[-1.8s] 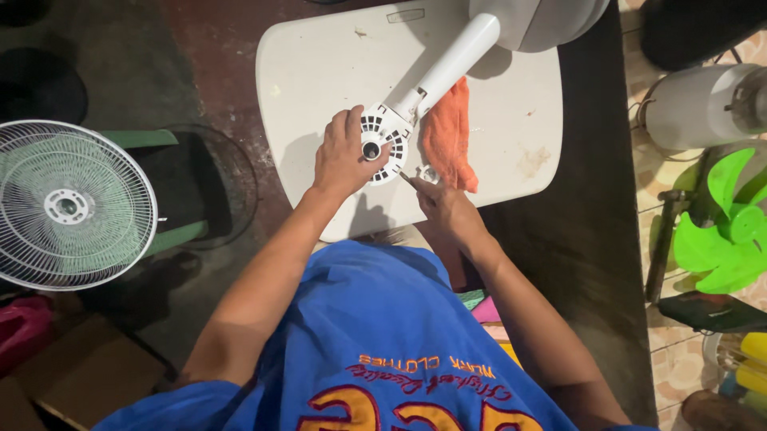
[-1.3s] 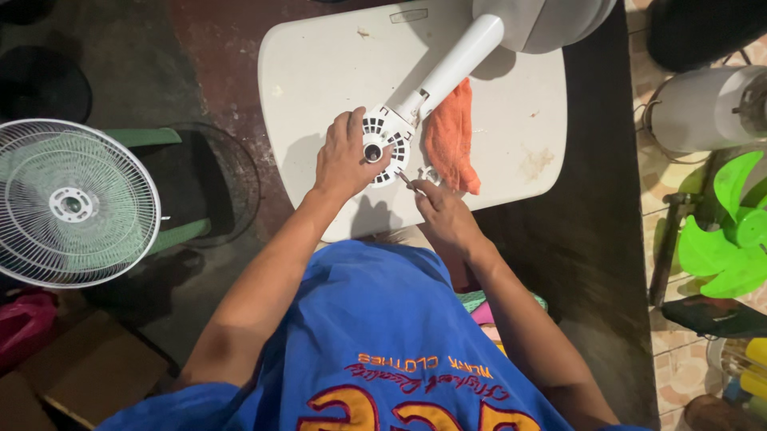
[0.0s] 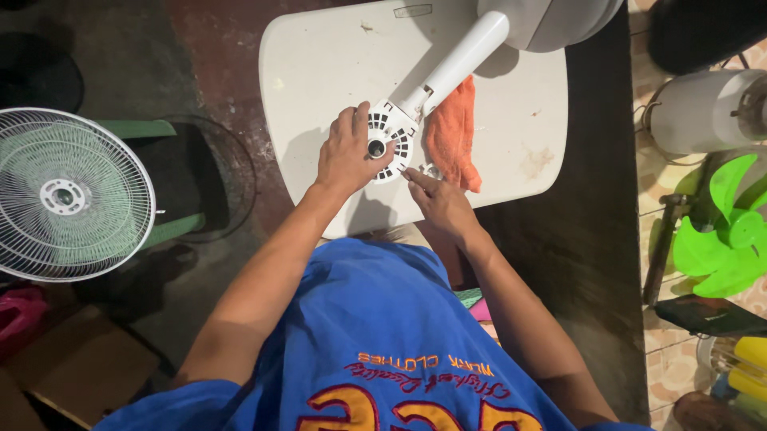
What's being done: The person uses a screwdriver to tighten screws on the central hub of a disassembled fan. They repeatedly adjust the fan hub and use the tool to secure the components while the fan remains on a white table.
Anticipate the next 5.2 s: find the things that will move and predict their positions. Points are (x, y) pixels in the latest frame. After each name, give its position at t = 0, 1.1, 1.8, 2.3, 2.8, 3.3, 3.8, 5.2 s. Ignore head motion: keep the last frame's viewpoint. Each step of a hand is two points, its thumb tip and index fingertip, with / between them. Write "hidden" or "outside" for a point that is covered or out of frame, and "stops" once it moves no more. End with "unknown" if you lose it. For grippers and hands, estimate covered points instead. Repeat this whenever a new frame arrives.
long screwdriver with orange and black handle: (412, 177) (408, 174) (454, 198) (430, 183) (405, 168) (406, 170) (406, 170) (424, 213)
right hand: (412, 186)/(409, 171) (410, 182)/(402, 171) (412, 177)/(408, 177) (406, 171)/(399, 164) (407, 175)/(401, 166) (408, 178)/(405, 167) (408, 179)/(404, 164) (400, 174)/(398, 180)

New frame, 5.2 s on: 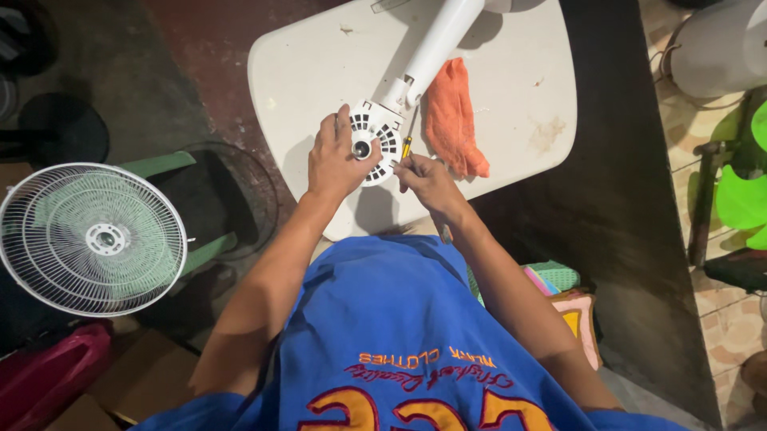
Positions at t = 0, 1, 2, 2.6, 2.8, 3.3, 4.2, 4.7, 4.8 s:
long screwdriver with orange and black handle: (429, 206) (486, 123) (440, 105) (450, 87) (446, 86) (434, 90) (438, 85) (442, 89) (443, 91)
left hand: (375, 145)/(344, 107) (383, 158)/(346, 106) (382, 156)/(344, 102) (386, 159)/(349, 104) (387, 167)/(372, 118) (379, 159)/(379, 144) (383, 167)/(384, 155) (405, 168)/(401, 157) (405, 166)/(399, 155)
right hand: (398, 171)/(399, 177) (420, 141)/(417, 127) (403, 150)/(404, 154) (407, 148)/(409, 141) (408, 145)/(407, 136) (398, 150)/(391, 148) (405, 156)/(375, 120) (395, 154)/(376, 125) (395, 162)/(374, 128)

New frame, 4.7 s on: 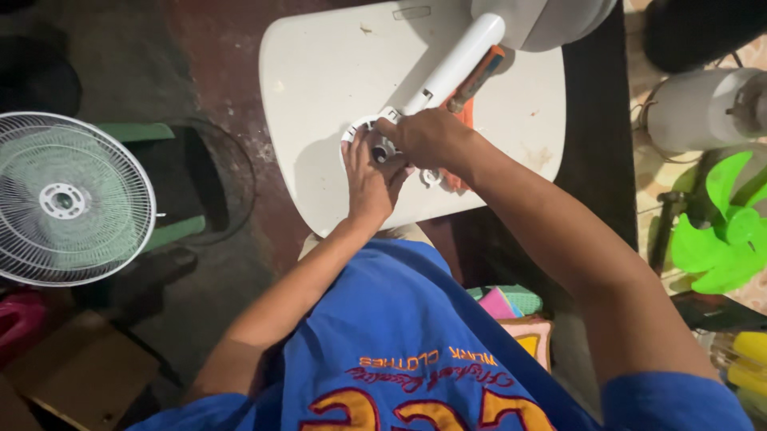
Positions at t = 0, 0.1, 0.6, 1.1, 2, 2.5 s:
long screwdriver with orange and black handle: (457, 102) (457, 104) (455, 99) (461, 130) (448, 169) (473, 116)
right hand: (404, 157)/(389, 127) (403, 165)/(386, 130) (440, 128)/(430, 81) (461, 129)/(461, 116) (435, 184)/(434, 177) (465, 113)/(468, 103)

